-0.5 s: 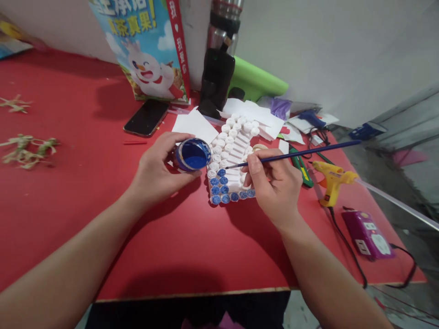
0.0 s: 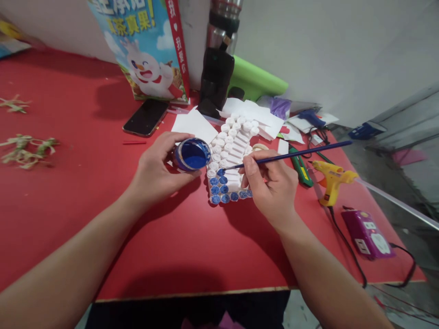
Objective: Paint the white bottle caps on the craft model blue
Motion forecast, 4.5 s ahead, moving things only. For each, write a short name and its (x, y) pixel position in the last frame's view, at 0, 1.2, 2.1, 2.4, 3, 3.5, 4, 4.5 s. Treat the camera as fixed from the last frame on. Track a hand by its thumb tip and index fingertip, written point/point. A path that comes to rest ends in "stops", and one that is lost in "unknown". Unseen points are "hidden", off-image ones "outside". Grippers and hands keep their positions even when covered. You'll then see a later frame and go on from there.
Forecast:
long blue paintbrush: (287, 156) (285, 155) (290, 148) (301, 146) (339, 141) (293, 171) (284, 172) (288, 170)
left hand: (203, 169)/(195, 142) (203, 169)/(194, 141) (203, 171)/(195, 142) (202, 171)/(195, 142) (202, 169)/(191, 139) (198, 166)/(187, 135) stops
right hand: (248, 159)/(247, 167) (247, 160)/(246, 170) (250, 150)/(256, 167) (252, 145)/(262, 163) (271, 133)/(277, 152) (260, 161)/(263, 176) (254, 161)/(258, 176) (255, 160)/(260, 175)

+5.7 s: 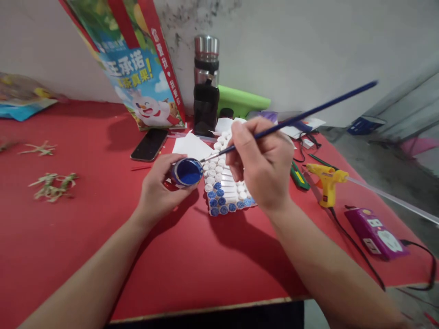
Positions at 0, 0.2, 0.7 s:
long blue paintbrush: (288, 122) (254, 151) (249, 155)
right hand: (234, 114)/(236, 151) (216, 150)/(223, 173) (212, 155)/(221, 178)

